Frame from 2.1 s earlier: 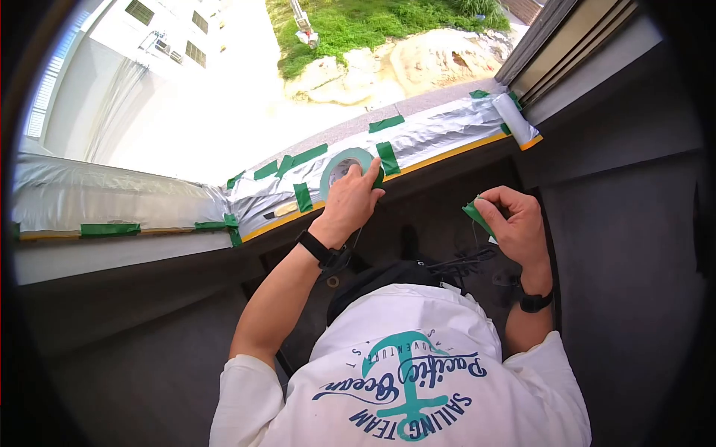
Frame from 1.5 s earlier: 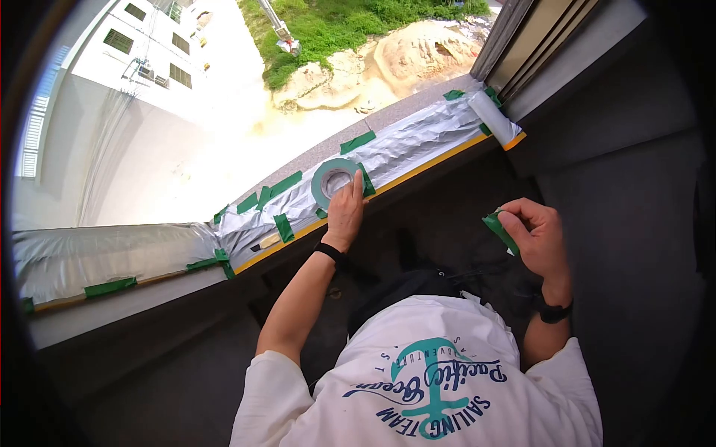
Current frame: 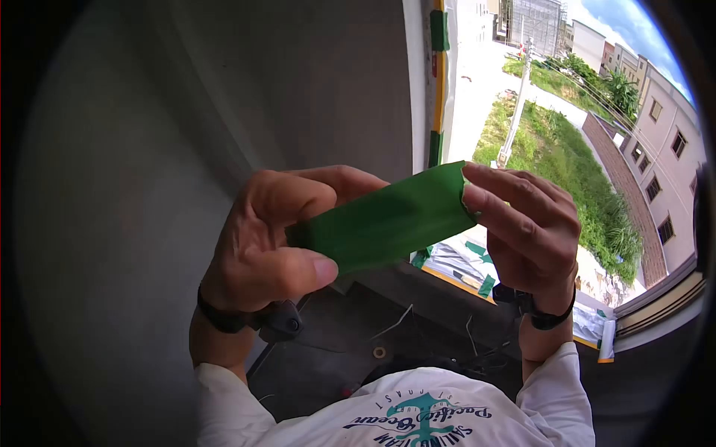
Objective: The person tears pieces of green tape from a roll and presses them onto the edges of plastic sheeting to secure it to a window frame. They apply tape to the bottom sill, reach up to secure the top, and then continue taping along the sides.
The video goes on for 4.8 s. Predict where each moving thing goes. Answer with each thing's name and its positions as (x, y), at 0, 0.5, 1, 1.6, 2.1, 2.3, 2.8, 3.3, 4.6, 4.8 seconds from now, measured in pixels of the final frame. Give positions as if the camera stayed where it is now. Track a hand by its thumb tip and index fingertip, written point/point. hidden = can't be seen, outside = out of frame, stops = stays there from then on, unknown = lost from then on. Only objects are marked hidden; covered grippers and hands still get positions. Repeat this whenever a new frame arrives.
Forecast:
strip of green tape: (386, 221) (213, 27) outside outside hidden hidden hidden hidden hidden hidden
left hand: (315, 268)/(311, 264) (108, 66)/(95, 68) unknown
right hand: (481, 212)/(458, 189) outside outside outside unknown

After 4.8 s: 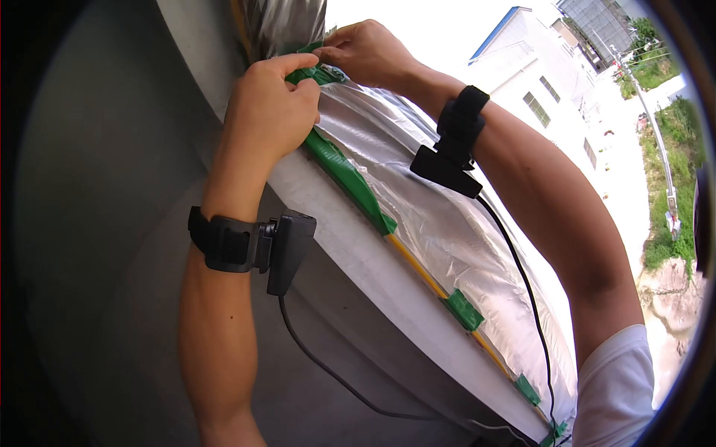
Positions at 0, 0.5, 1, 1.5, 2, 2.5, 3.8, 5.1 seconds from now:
strip of green tape: (307, 63) (302, 71) (295, 71) (299, 69) (291, 71) (291, 71) hidden hidden
left hand: (308, 85)/(303, 68) (296, 91)/(285, 64) (230, 200)/(231, 168) (214, 330)/(212, 305) (228, 407)/(221, 388) (251, 441)/(250, 429) outside unknown
right hand: (318, 54)/(323, 55) (328, 54)/(315, 53) (317, 52)/(300, 45) (328, 73)/(313, 59) (311, 72)/(293, 52) (337, 78)/(317, 63) unknown

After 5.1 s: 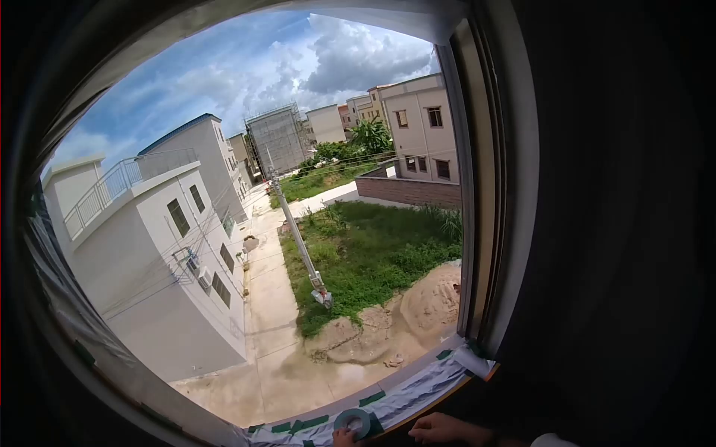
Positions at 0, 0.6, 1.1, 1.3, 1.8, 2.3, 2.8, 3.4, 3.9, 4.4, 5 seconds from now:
green tape roll: (352, 424) (322, 421) (325, 429) (332, 436) (334, 438) (361, 440) outside outside hidden hidden hidden
left hand: (358, 440)/(357, 431) (327, 431)/(328, 425) (337, 445)/(332, 434) outside/(340, 441) outside/(344, 445) outside outside/(367, 443) outside outside outside outside
right hand: (412, 431)/(413, 436) (413, 443)/(416, 446) outside/(385, 439) (364, 444)/(366, 430) (368, 444)/(371, 442) outside/(383, 442) (384, 439)/(388, 436) (399, 446)/(401, 446) outside (489, 437)/(487, 424) outside

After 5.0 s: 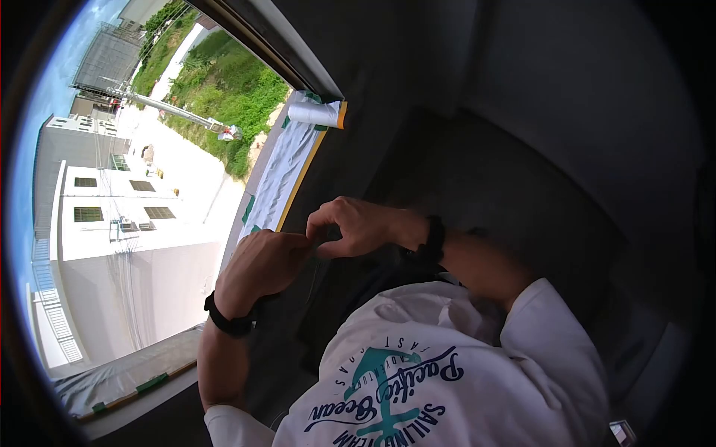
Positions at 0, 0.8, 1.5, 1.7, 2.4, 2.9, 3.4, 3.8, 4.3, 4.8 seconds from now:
green tape roll: hidden hidden (330, 252) (337, 251) (365, 258) (310, 269) (252, 264) (251, 249) stops
strip of green tape: (308, 254) (356, 233) hidden hidden (362, 231) (341, 192) (440, 165) (460, 170) (453, 84) (152, 14)
left hand: (304, 253)/(305, 251) (349, 243)/(345, 247) (380, 212)/(375, 222) (374, 195)/(378, 208) (345, 238)/(355, 247) (283, 257)/(289, 256) (259, 258)/(237, 243) (264, 251)/(234, 235) (264, 251)/(226, 243) (156, 140)/(169, 42)
right hand: (322, 255)/(314, 243) (357, 240)/(359, 235) (395, 214)/(399, 213) (396, 199)/(408, 200) (356, 235)/(357, 231) (335, 179)/(335, 174) (428, 143)/(429, 145) (448, 145)/(449, 150) (462, 61)/(444, 60) unknown

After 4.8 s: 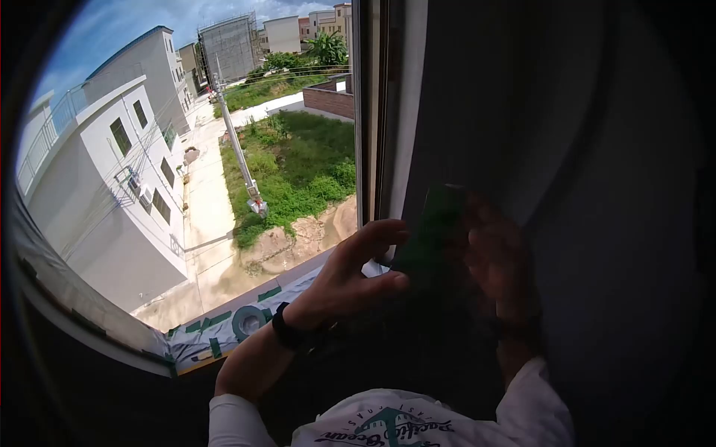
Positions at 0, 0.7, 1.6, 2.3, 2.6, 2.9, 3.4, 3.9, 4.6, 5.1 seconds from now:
strip of green tape: (432, 235) (429, 246) (340, 340) (339, 361) (347, 362) (351, 375) (350, 377) (359, 381) (367, 379) (368, 374)
left hand: (407, 287)/(406, 228) (419, 256)/(421, 240) (345, 349)/(340, 342) (346, 368)/(339, 361) (354, 369)/(346, 362) (357, 384)/(350, 375) (358, 389)/(351, 376) (363, 398)/(358, 380) (373, 387)/(369, 385) (374, 395)/(369, 379)
right hand: (476, 232)/(446, 193) (506, 218)/(498, 206) (412, 386)/(407, 382) (404, 393)/(406, 382) (404, 392)/(406, 383) (404, 394)/(406, 384) (405, 393)/(407, 383) (407, 401)/(404, 382) (408, 404)/(406, 377) (405, 373)/(400, 393)

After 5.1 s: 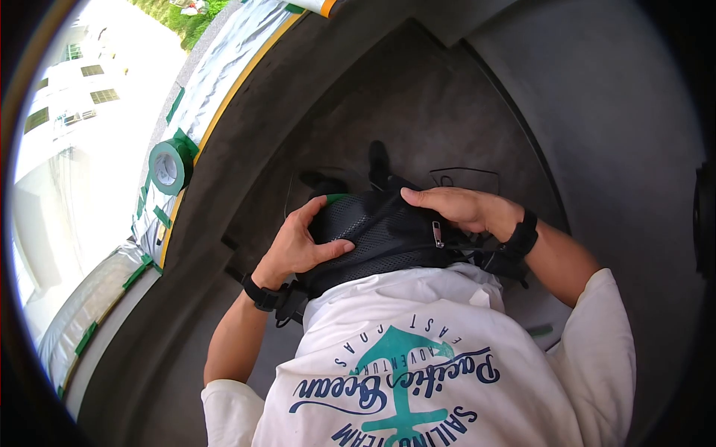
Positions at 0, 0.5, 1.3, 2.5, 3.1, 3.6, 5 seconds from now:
left hand: (352, 248)/(341, 203) (353, 254)/(343, 205) (353, 246)/(342, 200) (317, 258)/(313, 222) (426, 239)/(409, 217) (382, 185)/(369, 160) unknown
right hand: (404, 192)/(399, 222) (412, 195)/(398, 220) (412, 186)/(397, 213) (395, 192)/(396, 223) (492, 215)/(480, 229) (498, 183)/(482, 200) unknown

